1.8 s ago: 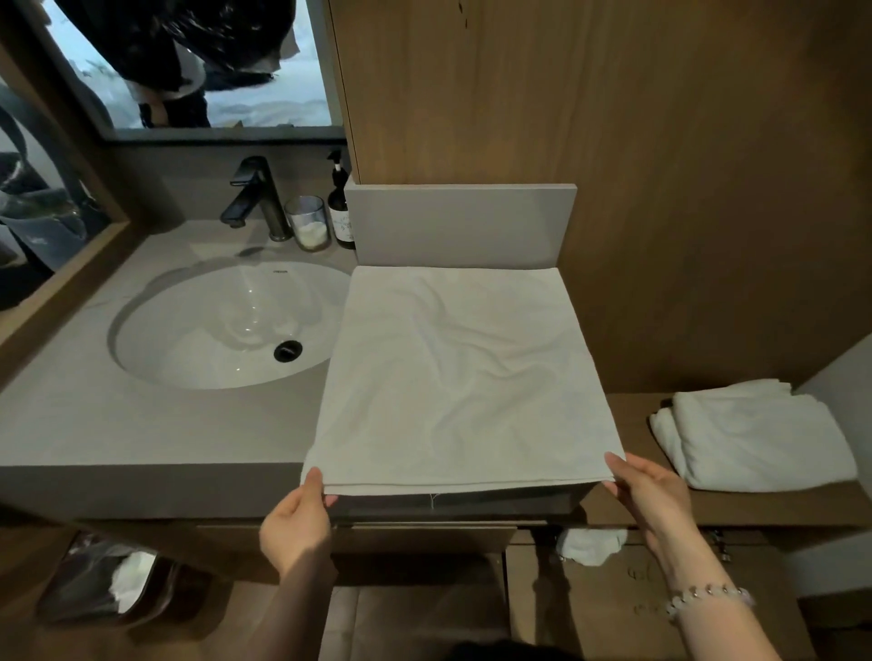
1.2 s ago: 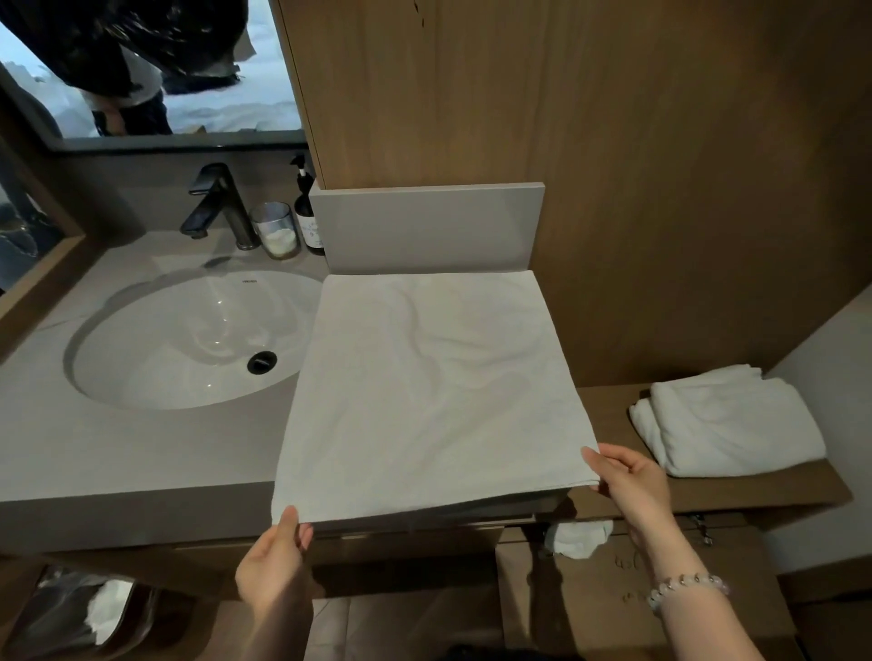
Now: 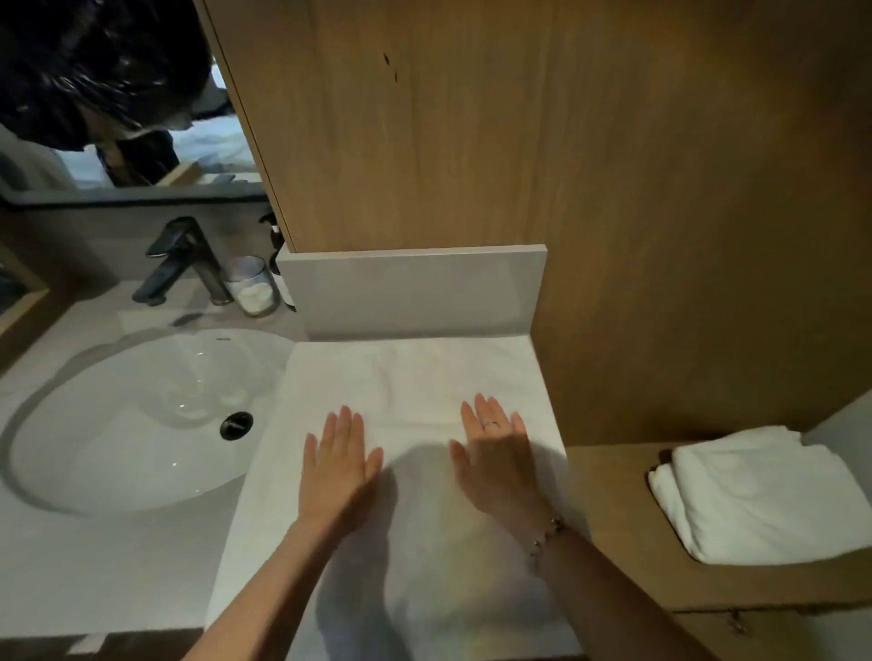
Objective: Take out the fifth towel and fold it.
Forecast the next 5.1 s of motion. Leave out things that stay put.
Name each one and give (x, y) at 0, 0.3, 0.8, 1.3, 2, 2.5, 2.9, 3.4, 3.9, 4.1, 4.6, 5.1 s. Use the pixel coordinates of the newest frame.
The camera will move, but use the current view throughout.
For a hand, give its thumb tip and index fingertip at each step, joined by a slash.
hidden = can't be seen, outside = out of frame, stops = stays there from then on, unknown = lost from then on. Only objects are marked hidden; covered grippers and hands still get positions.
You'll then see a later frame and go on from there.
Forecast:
white hand towel: (413, 484) (413, 484) (413, 484) (413, 484) (418, 452) (422, 445) (419, 448) (406, 430) (412, 452) (414, 462) (415, 469) (416, 470)
left hand: (374, 439)/(352, 405) (371, 421)/(359, 383) (389, 370)/(385, 345) (320, 358)/(304, 338) (298, 341)/(302, 358) (295, 342)/(303, 349) (292, 344)/(307, 348) (268, 307)/(277, 305) (267, 365)/(269, 362) (268, 371)/(277, 381) (266, 450)/(260, 421) (271, 460)/(261, 428)
right hand: (452, 446)/(464, 431) (451, 422)/(464, 400) (423, 368)/(437, 340) (489, 346)/(508, 321) (500, 351)/(505, 358) (509, 347)/(502, 358) (509, 325)/(507, 335) (507, 303)/(517, 308) (522, 357)/(526, 351) (516, 389)/(521, 367) (537, 423)/(533, 382) (533, 424)/(528, 395)

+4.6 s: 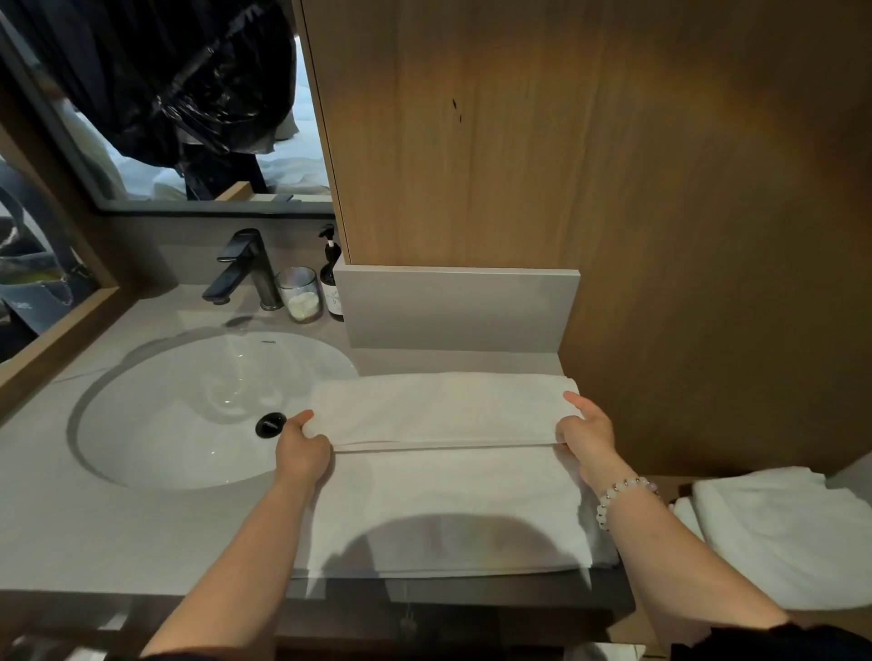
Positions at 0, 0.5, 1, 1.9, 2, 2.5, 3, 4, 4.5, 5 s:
white hand towel: (447, 473) (448, 473) (444, 474) (444, 474) (444, 474) (444, 474) (445, 478) (440, 422) stops
left hand: (312, 442)/(306, 416) (316, 452)/(306, 422) (436, 419)/(430, 384) (367, 440)/(347, 411) (390, 453)/(362, 423) (314, 530)/(288, 508) (304, 529)/(313, 526) (312, 393)/(322, 399) (327, 385)/(323, 400) (334, 389)/(313, 400)
right hand: (567, 436)/(563, 398) (562, 437)/(557, 410) (445, 413)/(442, 383) (504, 431)/(518, 397) (482, 462)/(497, 421) (568, 515)/(602, 491) (578, 533)/(572, 525) (567, 388)/(566, 396) (571, 395)/(574, 401) (564, 399)/(587, 394)

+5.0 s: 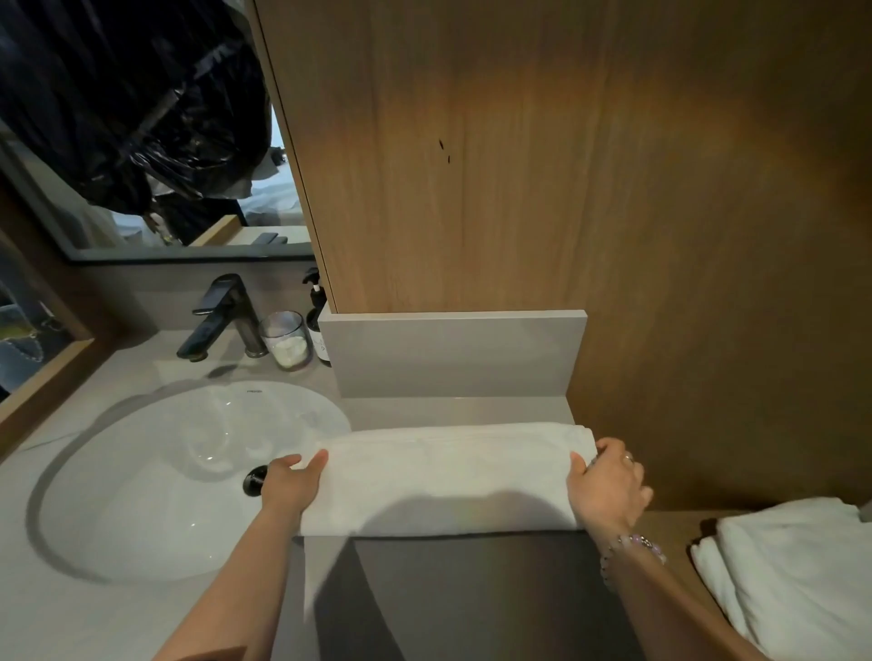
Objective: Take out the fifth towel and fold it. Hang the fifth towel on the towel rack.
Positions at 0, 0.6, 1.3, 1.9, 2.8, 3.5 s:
white hand towel: (447, 480) (447, 454) (438, 489) (438, 489) (469, 325) hidden
left hand: (323, 450)/(300, 460) (343, 373)/(343, 373) (357, 460)/(346, 432) (328, 472)/(279, 472) (456, 158)/(433, 47) unknown
right hand: (576, 451)/(600, 444) (426, 422)/(457, 368) (390, 467)/(402, 434) (513, 455)/(522, 421) (499, 211)/(520, 237) unknown

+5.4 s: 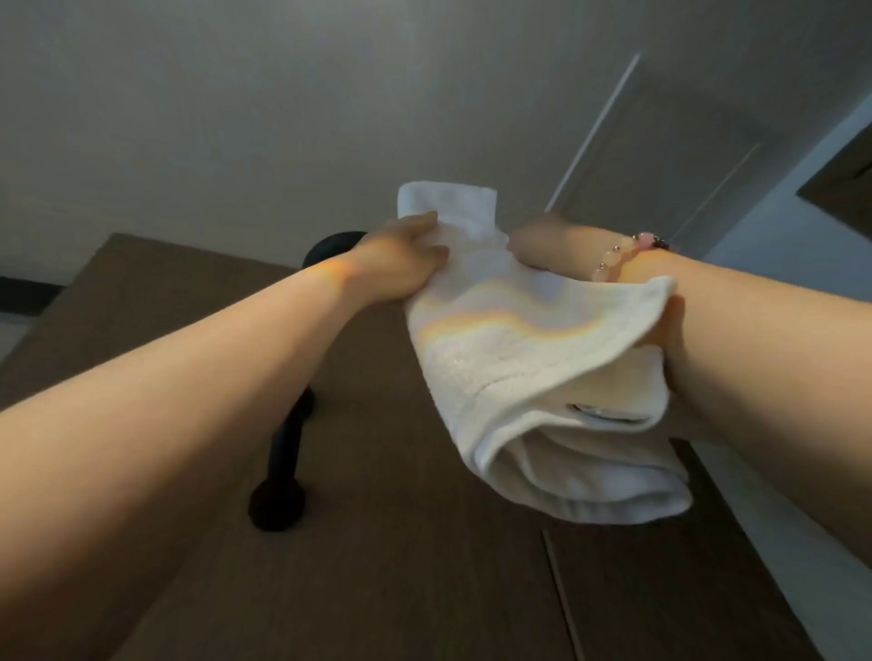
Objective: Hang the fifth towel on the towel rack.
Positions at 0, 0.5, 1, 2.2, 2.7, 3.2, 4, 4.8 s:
white hand towel: (525, 361) (522, 372) (537, 371) (529, 367) (510, 353) (504, 319) (503, 309) (526, 311)
left hand: (446, 242)/(433, 207) (458, 244)/(429, 202) (448, 253)/(426, 262) (458, 268)/(464, 284) (482, 297)/(472, 283) (478, 296)/(480, 321) (502, 321)/(477, 338) (531, 327)/(489, 342)

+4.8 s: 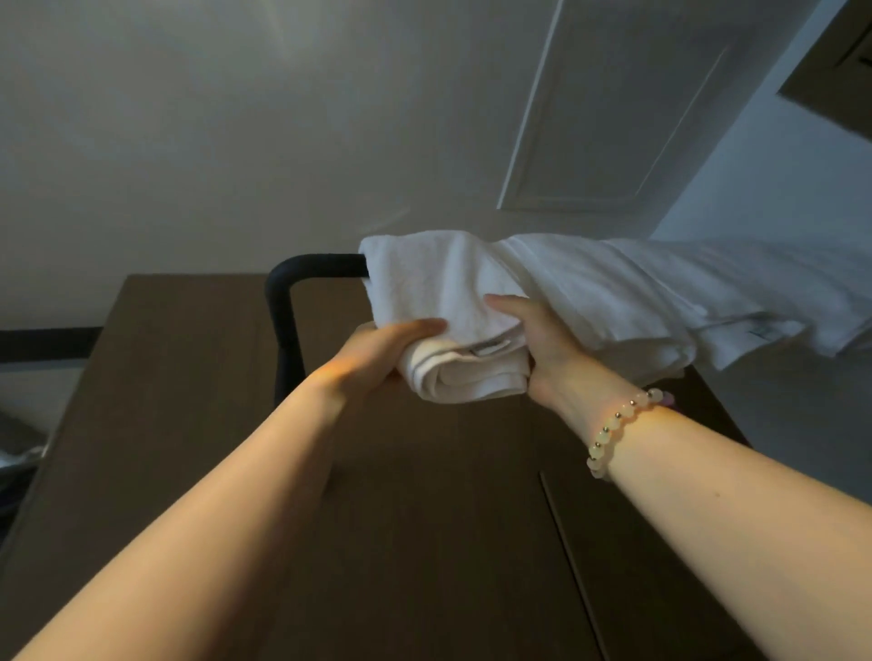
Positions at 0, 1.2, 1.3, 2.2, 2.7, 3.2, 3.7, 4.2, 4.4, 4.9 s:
white hand towel: (443, 307) (444, 307) (443, 308) (453, 309) (437, 310) (425, 301) (426, 301) (433, 299) (447, 300) (442, 306)
left hand: (449, 320)/(429, 332) (445, 344)/(422, 342) (440, 348)/(422, 345) (426, 387)/(408, 426) (429, 328)/(422, 359) (380, 256)/(365, 282) (397, 267)/(415, 293) (414, 279)/(433, 301) (435, 281)/(449, 306) (437, 339)/(432, 346)
right hand: (475, 303)/(472, 316) (478, 340)/(492, 355) (477, 344)/(489, 359) (522, 365)/(564, 406) (498, 326)/(510, 358) (495, 338)/(487, 378) (452, 247)/(466, 280) (448, 288)/(446, 326) (471, 301)/(468, 327) (476, 322)/(469, 344)

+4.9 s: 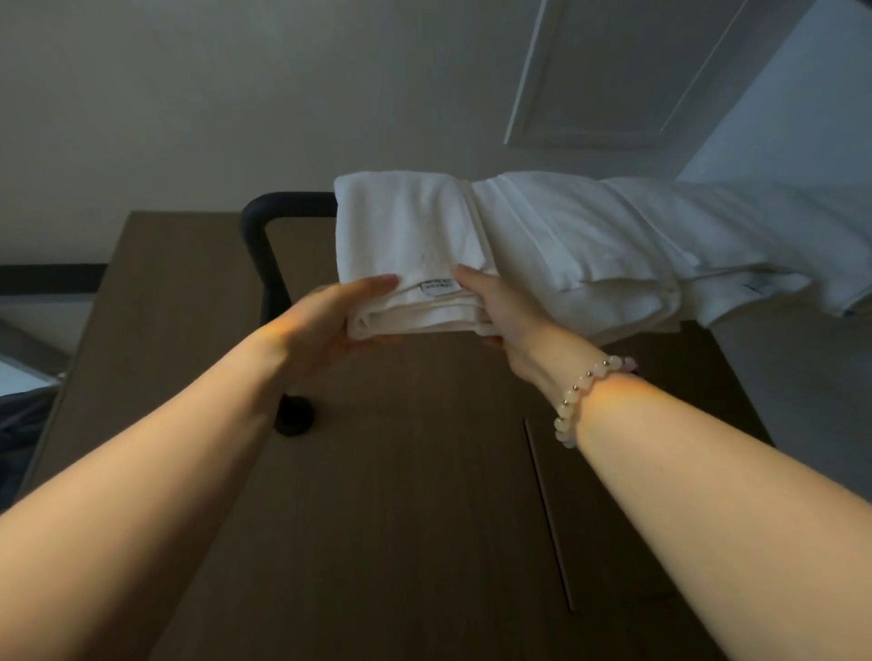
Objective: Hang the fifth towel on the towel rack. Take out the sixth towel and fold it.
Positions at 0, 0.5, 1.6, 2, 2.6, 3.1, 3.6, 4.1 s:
left hand: (401, 284)/(404, 292) (400, 269)/(381, 288) unknown
right hand: (447, 268)/(441, 291) (453, 255)/(462, 281) unknown

